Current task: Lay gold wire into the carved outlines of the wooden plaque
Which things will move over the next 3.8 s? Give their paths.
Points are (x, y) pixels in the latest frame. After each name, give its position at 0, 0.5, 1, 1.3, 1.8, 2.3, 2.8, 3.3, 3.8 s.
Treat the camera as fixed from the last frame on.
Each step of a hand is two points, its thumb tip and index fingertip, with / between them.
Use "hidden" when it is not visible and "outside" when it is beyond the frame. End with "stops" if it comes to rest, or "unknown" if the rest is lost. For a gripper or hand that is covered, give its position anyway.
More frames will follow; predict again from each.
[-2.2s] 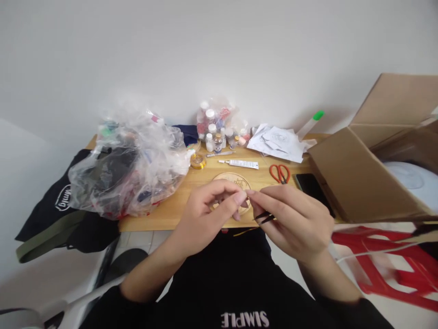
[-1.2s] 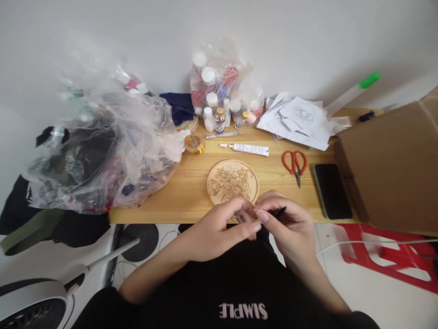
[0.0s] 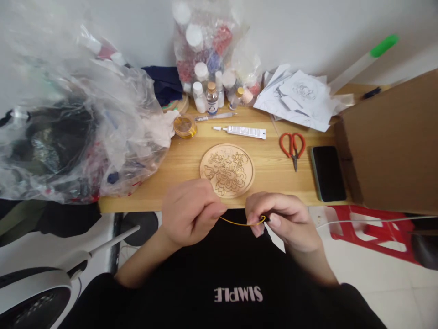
thin gold wire piece: (242, 225) (243, 230) (245, 231) (255, 231) (261, 237) (262, 233) (257, 216) (224, 231) (235, 262)
black tweezers: (266, 219) (267, 226) (270, 229) (270, 226) (269, 232) (269, 229) (260, 213) (257, 237) (275, 279)
left hand: (223, 205)/(216, 219) (231, 205)/(217, 220) (237, 207)/(220, 223) (259, 239)/(251, 238) (261, 236)/(251, 242) (260, 235)/(253, 240) (252, 225)/(255, 232) (209, 181)/(211, 194) (208, 208)/(210, 214)
right hand: (266, 219)/(250, 221) (268, 225)/(256, 234) (267, 228)/(258, 238) (269, 226)/(258, 235) (271, 230)/(267, 249) (269, 228)/(264, 247) (264, 214)/(253, 223) (235, 238)/(229, 231) (253, 271)/(252, 279)

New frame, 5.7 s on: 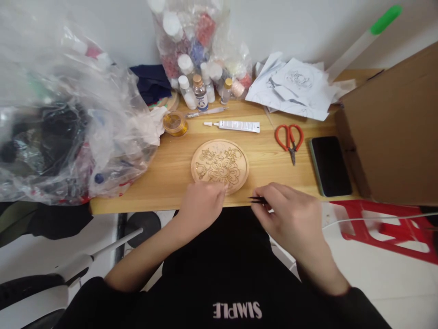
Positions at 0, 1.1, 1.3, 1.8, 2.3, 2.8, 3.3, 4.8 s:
thin gold wire piece: (240, 187) (237, 181) (238, 179) (243, 180) (235, 166) (224, 143) (223, 137) (228, 130)
black tweezers: (262, 201) (275, 197) (269, 195) (273, 188) (266, 171) (244, 133) (247, 128) (255, 122)
left hand: (226, 188)/(223, 204) (197, 180)/(201, 179) (201, 180)/(204, 179) (203, 187)/(209, 187) (197, 182)/(206, 185) (218, 151)/(217, 159) (205, 141)/(214, 141) (218, 150)/(224, 151)
right hand: (259, 195)/(257, 201) (266, 197)/(262, 198) (260, 195)/(255, 194) (265, 185)/(262, 185) (250, 172)/(245, 174) (228, 143)/(230, 146) (232, 136)/(233, 138) (238, 133)/(237, 130)

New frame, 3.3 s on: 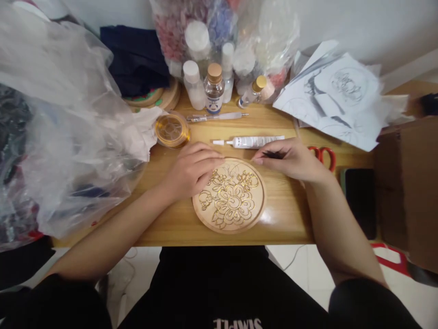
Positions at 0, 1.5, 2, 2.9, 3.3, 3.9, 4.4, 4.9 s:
thin gold wire piece: (240, 161) (256, 169) (284, 187) (283, 187) (256, 171) (244, 162) (243, 167) (244, 169)
black tweezers: (275, 155) (301, 164) (341, 182) (352, 190) (309, 169) (281, 163) (278, 174) (280, 176)
left hand: (215, 165)/(226, 165) (240, 202)/(249, 202) (268, 221)/(280, 226) (255, 209)/(265, 215) (234, 191)/(234, 187) (221, 190)/(226, 181) stops
right hand: (252, 163)/(252, 163) (269, 171)/(268, 167) (300, 186)/(293, 180) (307, 194)/(303, 187) (280, 177)/(274, 173) (258, 166)/(259, 167) (258, 175)/(256, 173) (259, 176)/(257, 175)

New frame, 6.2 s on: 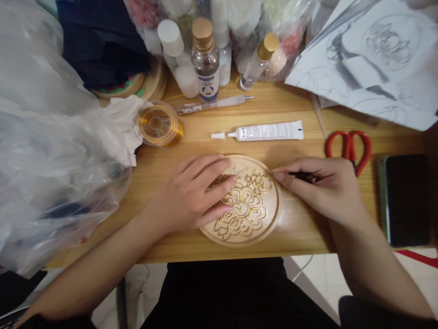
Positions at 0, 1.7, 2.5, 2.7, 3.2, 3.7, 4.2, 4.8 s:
thin gold wire piece: (255, 170) (271, 180) hidden hidden hidden hidden hidden (265, 179)
black tweezers: (302, 176) hidden (276, 187) (269, 188) (265, 188) (270, 193) (267, 184) (310, 197)
left hand: (232, 205)/(234, 181) (229, 199)/(233, 183) (225, 193)/(231, 179) stops
right hand: (274, 175)/(272, 176) (303, 189)/(298, 158) (251, 184)/(243, 176) (248, 184)/(239, 177) (246, 183)/(237, 178) (251, 192)/(237, 180) (252, 187)/(235, 177) (279, 193)/(257, 175)

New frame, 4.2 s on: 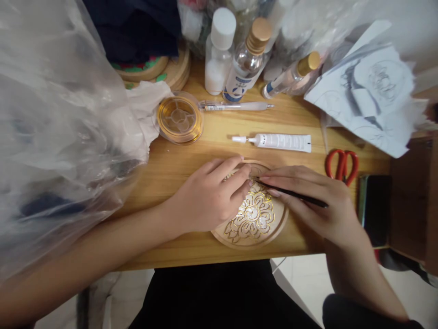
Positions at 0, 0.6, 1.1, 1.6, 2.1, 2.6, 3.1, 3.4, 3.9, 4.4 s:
thin gold wire piece: hidden (284, 187) (272, 186) (273, 188) (272, 190) (271, 191) (272, 191) (272, 191) (269, 190) (269, 189)
black tweezers: (292, 193) (351, 211) (301, 177) (298, 183) (296, 186) stops
right hand: (273, 194)/(260, 183) (308, 203)/(303, 187) (276, 184)/(267, 178) (276, 187)/(266, 183) (274, 188)/(266, 185) (271, 191)/(264, 187) (273, 190)/(265, 185) stops

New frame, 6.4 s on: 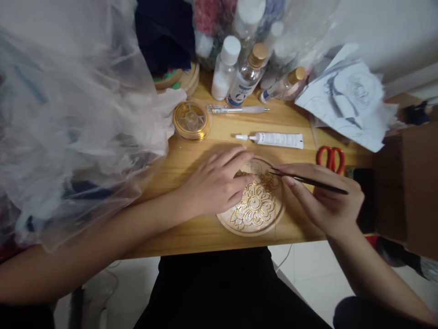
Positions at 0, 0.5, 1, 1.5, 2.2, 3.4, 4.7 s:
black tweezers: (308, 181) (293, 181) (290, 168) (291, 169) (290, 175) (295, 192) (296, 179)
right hand: (284, 182)/(280, 172) (274, 183)/(268, 174) (274, 173)/(267, 171) (273, 175)/(268, 173) (266, 178)/(262, 177) (282, 195)/(280, 186) (279, 182)/(284, 178)

